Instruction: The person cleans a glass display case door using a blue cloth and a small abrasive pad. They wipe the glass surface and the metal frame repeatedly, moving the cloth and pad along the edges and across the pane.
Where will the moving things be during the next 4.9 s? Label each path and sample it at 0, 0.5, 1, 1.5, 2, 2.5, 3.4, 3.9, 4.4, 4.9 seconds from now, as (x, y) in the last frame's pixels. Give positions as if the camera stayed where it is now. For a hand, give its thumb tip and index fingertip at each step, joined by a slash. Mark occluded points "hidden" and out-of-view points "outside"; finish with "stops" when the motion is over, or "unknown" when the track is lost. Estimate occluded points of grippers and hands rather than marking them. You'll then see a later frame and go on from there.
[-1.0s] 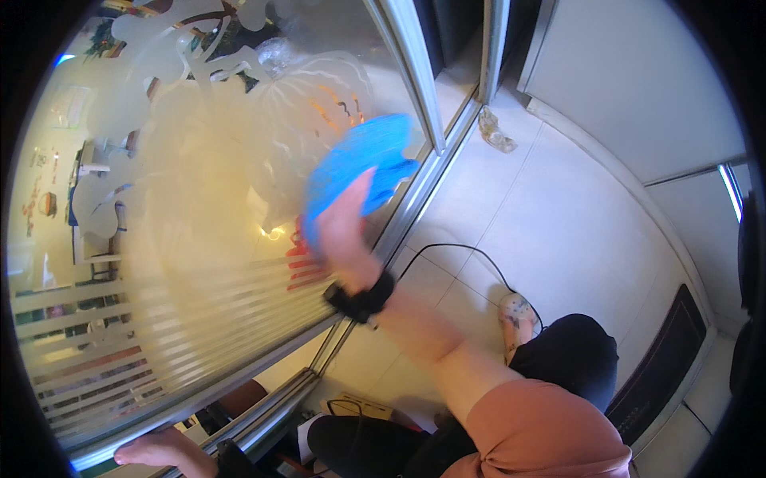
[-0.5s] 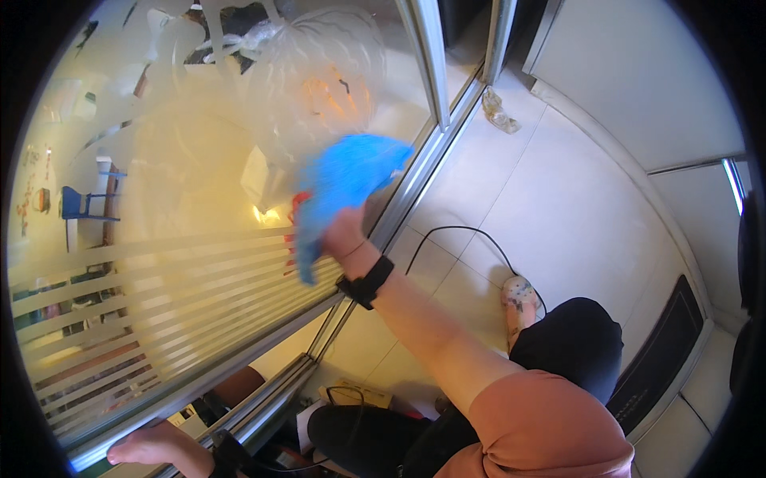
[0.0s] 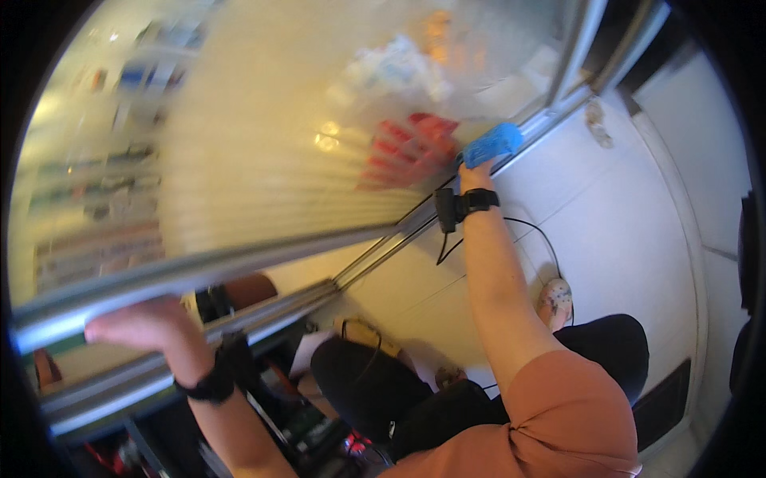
blue cloth: (492, 145) (244, 182) (354, 242) (408, 228) (458, 167) (381, 218) (262, 167) (449, 115) (542, 18) (536, 110)
left hand: (84, 324)/(92, 267) (83, 323)/(88, 273) (87, 336)/(87, 278) (91, 339)/(95, 292) (96, 339)/(101, 300) (97, 346)/(101, 301) (106, 328)/(110, 291) (111, 325)/(118, 286) (111, 328)/(118, 287) (120, 319)/(128, 275)
right hand: (457, 140)/(453, 132) (206, 262)/(195, 240) (338, 262)/(328, 252) (418, 216)/(418, 218) (453, 167)/(461, 159) (385, 195)/(392, 187) (244, 214)/(254, 132) (413, 84)/(411, 89) outside (530, 95)/(531, 92)

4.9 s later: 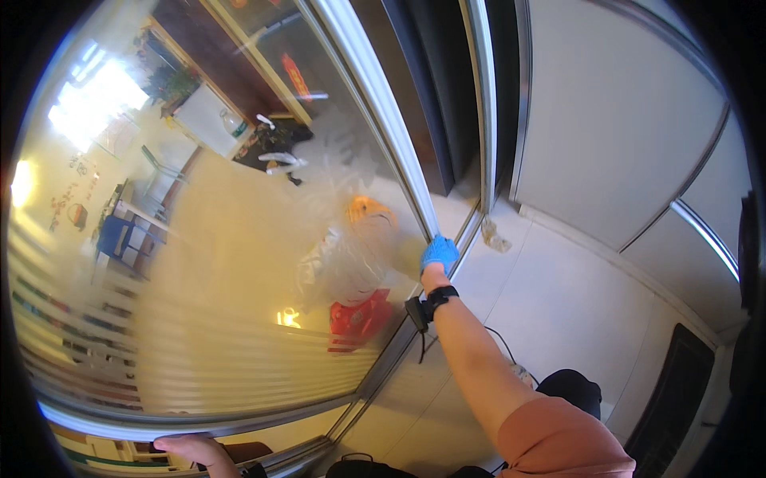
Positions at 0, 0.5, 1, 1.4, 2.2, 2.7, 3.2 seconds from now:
blue cloth: (439, 255) (333, 35) (178, 237) outside hidden hidden hidden
left hand: (153, 442)/(155, 414) (174, 418)/(173, 391) (177, 420)/(171, 383) (178, 422)/(176, 379) (184, 430)/(182, 399) (65, 411)/(68, 384) unknown
right hand: (431, 245)/(432, 243) (265, 51)/(301, 2) (185, 263)/(170, 231) unknown

